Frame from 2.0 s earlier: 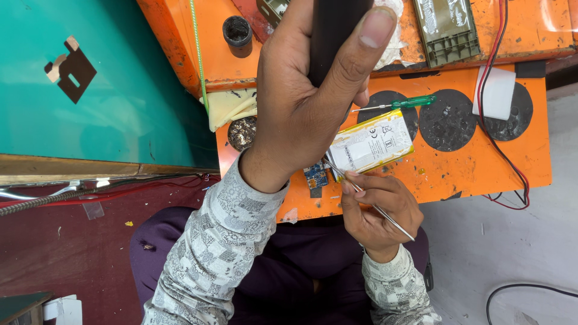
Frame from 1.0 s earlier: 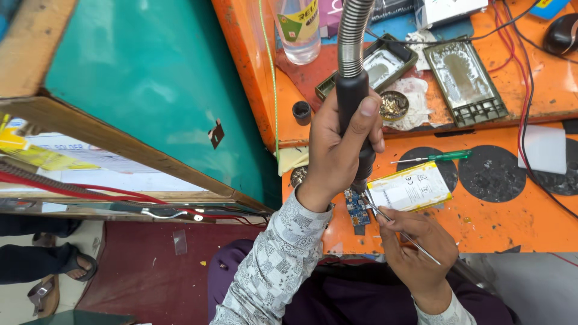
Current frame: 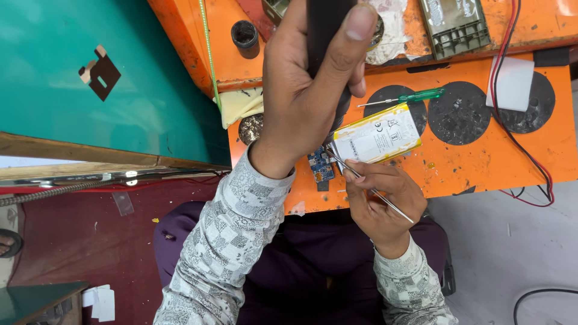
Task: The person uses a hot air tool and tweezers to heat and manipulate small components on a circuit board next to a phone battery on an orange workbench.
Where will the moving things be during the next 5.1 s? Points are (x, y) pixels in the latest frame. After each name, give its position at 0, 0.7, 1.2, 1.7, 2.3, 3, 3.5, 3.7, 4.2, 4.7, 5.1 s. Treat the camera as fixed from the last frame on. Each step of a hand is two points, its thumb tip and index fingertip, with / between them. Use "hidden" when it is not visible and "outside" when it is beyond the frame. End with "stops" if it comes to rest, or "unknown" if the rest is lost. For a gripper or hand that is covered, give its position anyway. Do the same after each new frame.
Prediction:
left hand: (355, 31)/(361, 27) (360, 31)/(366, 24) (359, 32)/(362, 32) (359, 33)/(361, 33) (365, 36)/(370, 22) (364, 37)/(369, 19) (365, 38)/(369, 22) (365, 37)/(370, 23) (367, 39)/(373, 18) (369, 38)/(375, 19) (373, 39)/(378, 17)

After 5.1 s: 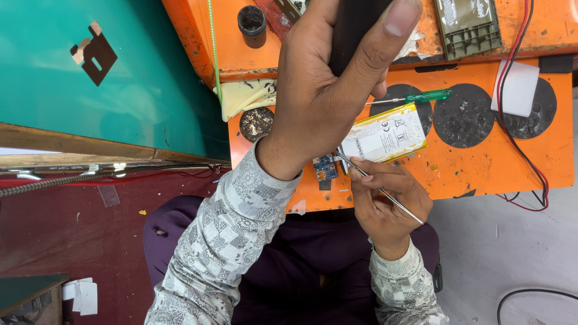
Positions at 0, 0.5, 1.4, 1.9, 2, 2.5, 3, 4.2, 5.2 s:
black hot air gun with metal spring hose: (348, 47) (342, 46) (344, 46) (342, 46) (342, 46) (339, 47) (342, 47) (241, 112) (273, 70)
metal tweezers: (378, 188) (379, 189) (379, 190) (379, 189) (380, 189) (382, 191) (381, 188) (379, 191) (384, 204)
left hand: (393, 35)/(393, 13) (383, 35)/(386, 21) (386, 38)/(388, 22) (381, 38)/(385, 22) (382, 38)/(386, 22) (380, 38)/(382, 24) (382, 38)/(386, 22) (273, 119)/(242, 100) (303, 78)/(269, 48)
right hand: (353, 169)/(369, 176) (354, 170)/(370, 178) (355, 171)/(371, 179) (354, 171)/(372, 180) (354, 171)/(371, 180) (355, 172)/(373, 181) (355, 171)/(370, 178) (356, 175)/(374, 183) (362, 186)/(380, 193)

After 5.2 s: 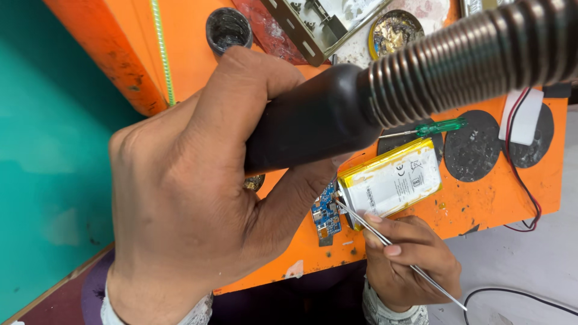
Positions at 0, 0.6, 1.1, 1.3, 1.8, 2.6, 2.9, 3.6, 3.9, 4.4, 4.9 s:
black hot air gun with metal spring hose: (300, 125) (306, 123) (314, 114) (319, 115) (324, 117) (309, 129) (299, 160) (315, 254) (321, 250) (337, 265) (327, 234)
metal tweezers: (400, 254) (401, 265) (400, 261) (401, 261) (400, 260) (390, 239) (380, 228) (475, 269) (414, 235) (400, 240) (405, 244)
left hand: (346, 138)/(299, 92) (351, 134)/(300, 92) (350, 129)/(299, 98) (342, 132)/(298, 101) (342, 145)/(300, 110) (325, 163)/(282, 113) (345, 175)/(287, 150) (394, 253)/(342, 211) (407, 270)/(345, 184) (428, 309)/(350, 164) (409, 265)/(339, 162)
right hand: (369, 226)/(395, 241) (366, 245)/(400, 252) (367, 245)/(395, 253) (367, 234)/(396, 249) (367, 242)/(389, 248) (365, 214)/(386, 230) (355, 208)/(376, 221) (452, 257)/(440, 234) (374, 214)/(389, 215) (357, 211)/(375, 221) (365, 215)/(384, 226)

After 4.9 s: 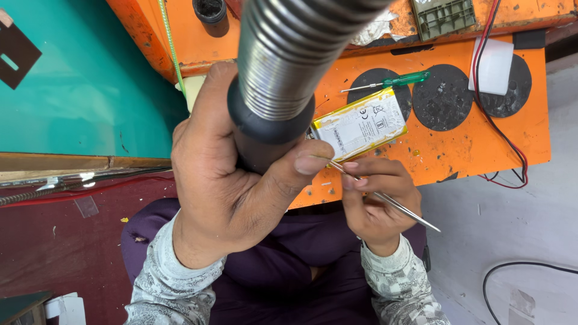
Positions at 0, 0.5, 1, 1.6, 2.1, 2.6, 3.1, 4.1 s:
black hot air gun with metal spring hose: (266, 138) (262, 142) (263, 146) (260, 145) (268, 141) (250, 119) (248, 105) (246, 102)
metal tweezers: (382, 195) (342, 195) (343, 197) (394, 264) (344, 223) (338, 219) (361, 214) (343, 220)
left hand: (322, 153)/(276, 91) (320, 153)/(266, 83) (319, 159)/(263, 74) (316, 167)/(267, 81) (325, 164)/(278, 75) (308, 151)/(285, 102) (292, 142)/(287, 84) (291, 138)/(274, 81)
right hand: (347, 174)/(361, 179) (296, 189)/(343, 155) (305, 183)/(337, 156) (382, 254)/(381, 216) (312, 198)/(323, 198) (311, 194)/(322, 196) (328, 187)/(345, 194) (313, 194)/(331, 201)

